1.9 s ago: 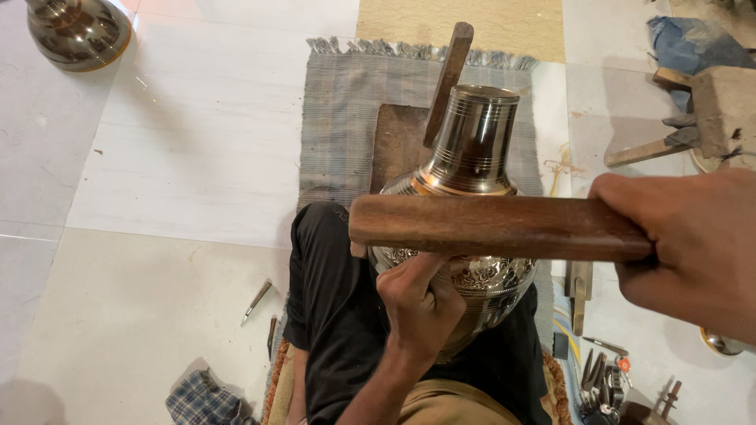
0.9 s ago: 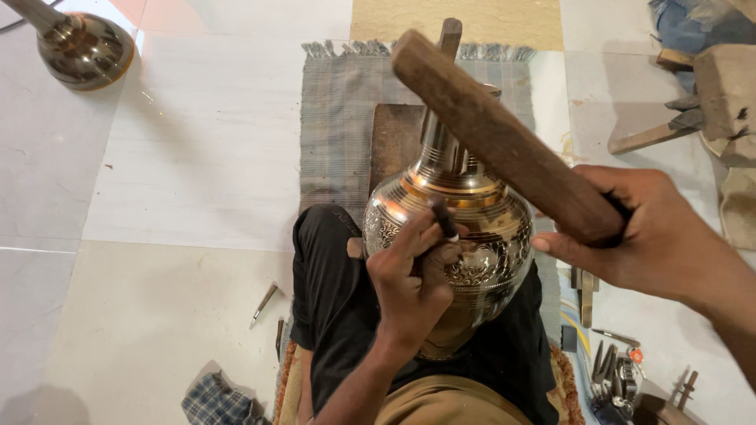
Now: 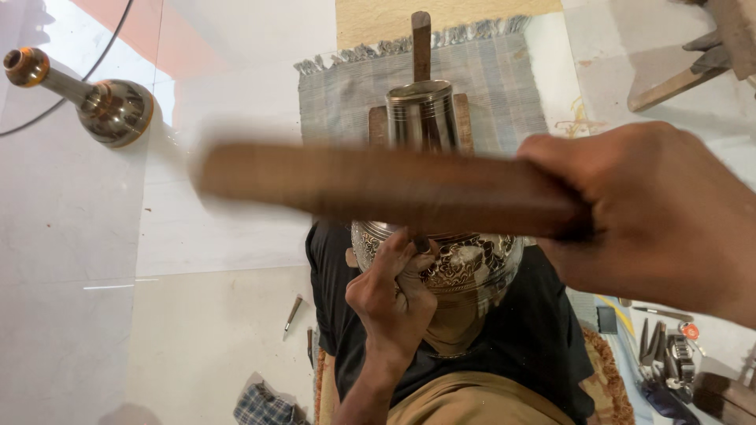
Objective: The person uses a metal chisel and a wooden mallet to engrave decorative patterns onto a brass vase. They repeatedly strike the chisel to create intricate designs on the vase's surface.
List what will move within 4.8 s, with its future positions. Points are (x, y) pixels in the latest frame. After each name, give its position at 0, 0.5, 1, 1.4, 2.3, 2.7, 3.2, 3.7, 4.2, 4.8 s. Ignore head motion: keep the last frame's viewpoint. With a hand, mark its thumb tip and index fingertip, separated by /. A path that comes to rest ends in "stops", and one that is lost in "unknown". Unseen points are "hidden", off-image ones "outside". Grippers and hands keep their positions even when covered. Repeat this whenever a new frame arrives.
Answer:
wooden mallet stick: (402, 189) (412, 217) (397, 199) (406, 210) (410, 208) (432, 227) (475, 157) (470, 192) (428, 210) (562, 244)
left hand: (403, 258)/(407, 226) (405, 256)/(406, 224) (408, 258)/(405, 229) (398, 264)/(416, 244) (394, 267)/(414, 244) (397, 272)/(419, 245) (407, 241)/(418, 210) (416, 244)/(417, 216) (409, 243)/(413, 237) (522, 397)/(534, 389)
right hand: (544, 238)/(538, 213) (551, 251)/(546, 219) (530, 260)/(528, 215) (532, 255)/(529, 218) (548, 253)/(545, 230) (559, 266)/(558, 241) (547, 241)/(557, 222) (596, 228)/(585, 200) (545, 259)/(528, 230) (504, 331)/(514, 315)

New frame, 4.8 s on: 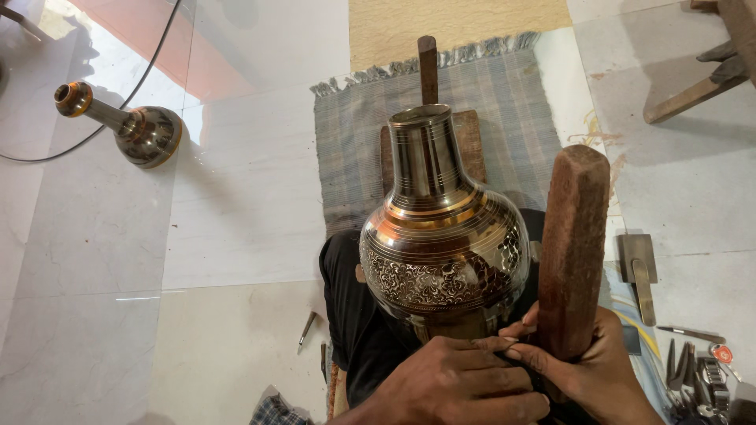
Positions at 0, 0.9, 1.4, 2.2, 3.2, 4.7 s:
wooden mallet stick: (573, 254) (593, 264) (546, 239) (522, 143) (466, 204) (548, 221)
left hand: (525, 411)/(537, 403) (466, 312)/(489, 311) (431, 248)/(450, 223) (424, 246)/(436, 223) (415, 250)/(441, 221) (421, 253)/(447, 228)
right hand: (514, 343)/(524, 327) (508, 331)/(522, 319) (535, 311)/(552, 290) (538, 249)/(549, 226) (569, 267)/(576, 248) (593, 273)/(592, 251)

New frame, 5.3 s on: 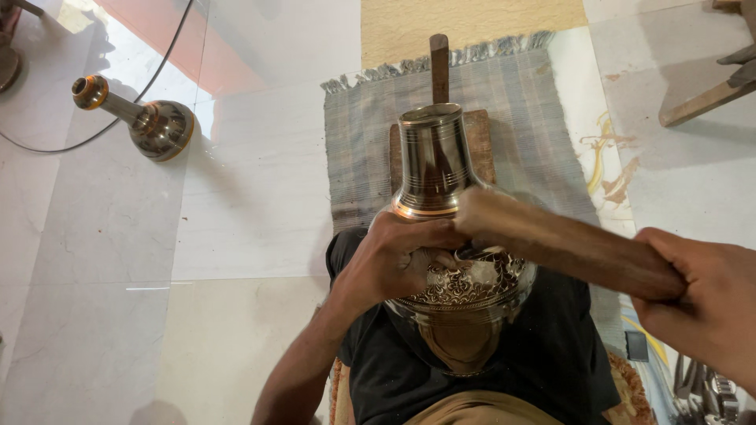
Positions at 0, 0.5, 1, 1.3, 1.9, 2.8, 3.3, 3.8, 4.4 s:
wooden mallet stick: (569, 246) (575, 219) (571, 192) (591, 187) (592, 198) (566, 206) (603, 194) (577, 235) (598, 258)
small metal chisel: (469, 251) (464, 234) (459, 234) (453, 230) (440, 217) (479, 242) (481, 245) (484, 245) (490, 247)
left hand: (437, 252)/(468, 236) (426, 235)/(461, 221) (425, 245)/(452, 227) (424, 239)/(447, 219) (447, 240)/(451, 212) (451, 251)/(474, 228) (446, 251)/(476, 230) (432, 244)/(478, 234) (441, 242)/(481, 240)
right hand: (624, 293)/(633, 278) (625, 259)/(628, 243) (638, 257)/(630, 230) (637, 248)/(637, 223) (567, 281)/(584, 271) (605, 274)/(615, 254) (600, 280)/(612, 260) (620, 310)/(625, 281) (634, 327)/(633, 298)

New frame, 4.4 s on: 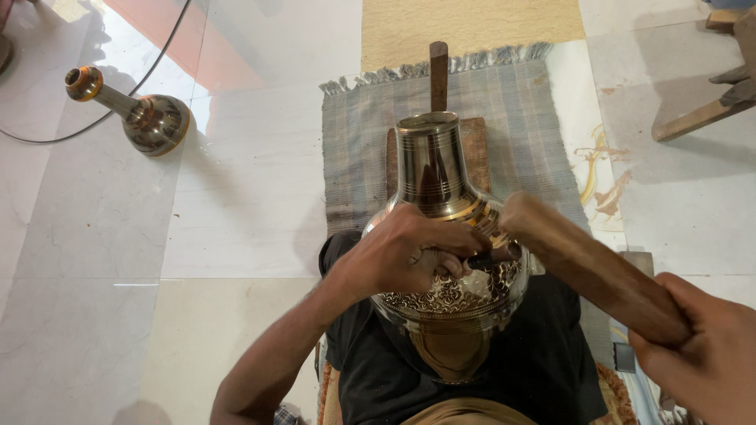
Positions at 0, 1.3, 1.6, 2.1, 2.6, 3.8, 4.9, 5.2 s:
wooden mallet stick: (594, 270) (605, 256) (571, 267) (581, 318) (539, 321) (559, 316) (584, 316) (680, 337)
small metal chisel: (490, 256) (496, 249) (473, 231) (520, 263) (520, 293) (518, 292) (513, 287) (517, 293)
left hand: (442, 249)/(482, 249) (439, 253)/(482, 242) (445, 242)/(471, 229) (461, 283)/(513, 249) (460, 287)/(519, 274) (459, 281)/(517, 266) (455, 307)/(509, 266) (465, 309)/(509, 267)
right hand: (627, 339)/(627, 311) (617, 328)/(623, 306) (615, 345)/(626, 324) (531, 358)/(544, 354) (546, 369)/(565, 352) (572, 363)/(586, 352) (605, 358)/(612, 333) (603, 350)/(610, 327)

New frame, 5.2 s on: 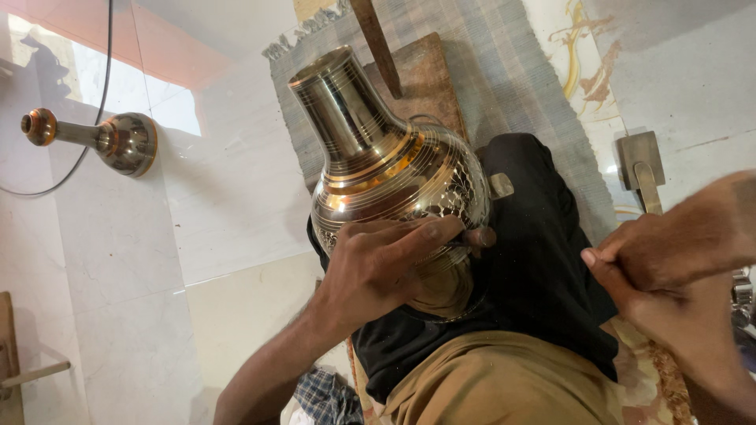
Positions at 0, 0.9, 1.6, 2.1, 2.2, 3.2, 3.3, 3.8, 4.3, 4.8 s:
wooden mallet stick: (688, 236) (560, 238) (569, 249) (668, 251) (698, 259) (662, 209) (560, 226) (648, 223) (566, 228) (552, 235)
small metal chisel: (470, 238) (472, 244) (481, 239) (482, 235) (481, 232) (469, 224) (455, 226) (472, 229) (471, 228) (449, 218)
left hand: (423, 267)/(449, 215) (411, 262)/(455, 219) (402, 248)/(474, 215) (411, 254)/(467, 208) (409, 253)/(463, 210) (403, 256)/(452, 205) (403, 257)/(452, 204) (410, 262)/(455, 209) (411, 266)/(460, 208) (392, 247)/(438, 200)
right hand: (598, 270)/(603, 241) (594, 289)/(608, 272) (575, 275)/(584, 275) (584, 266)/(596, 256) (583, 268)/(601, 259) (603, 249)/(614, 233) (607, 255)/(619, 230) (606, 270)/(611, 237) (599, 281)/(613, 248) (596, 285)/(610, 264)

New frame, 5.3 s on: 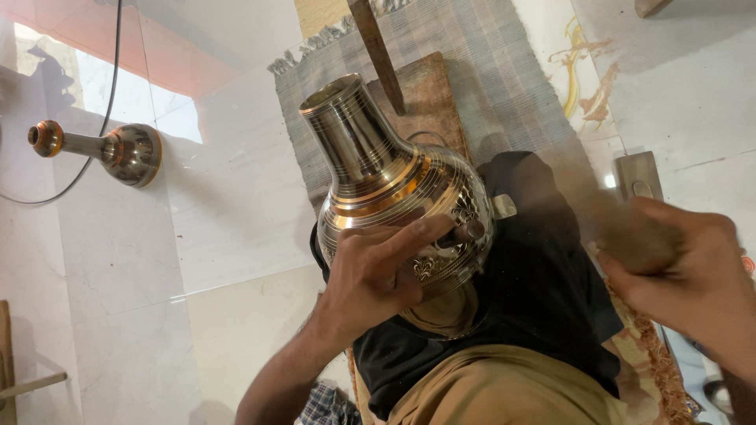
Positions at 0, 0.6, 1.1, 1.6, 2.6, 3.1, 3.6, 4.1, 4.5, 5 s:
wooden mallet stick: (602, 215) (672, 134) (532, 217) (637, 114) (625, 144) (530, 220) (529, 226) (522, 275) (584, 161) (494, 121)
small metal chisel: (462, 234) (461, 222) (443, 237) (446, 223) (455, 230) (444, 241) (446, 247) (426, 216) (443, 234) (440, 226)
left hand: (401, 263)/(445, 213) (403, 263)/(440, 207) (400, 263)/(436, 214) (400, 253)/(430, 211) (399, 269)/(437, 214) (404, 275)/(447, 222) (411, 275)/(447, 226) (410, 243)/(413, 208) (397, 250)/(430, 215) (396, 262)/(421, 219)
right hand: (604, 257)/(612, 248) (582, 233)/(601, 219) (579, 246)/(588, 233) (566, 229)/(582, 216) (555, 238)/(566, 221) (602, 273)/(602, 233) (586, 274)/(573, 236) (508, 351)/(512, 318) (586, 260)/(605, 234) (582, 248)/(586, 209)

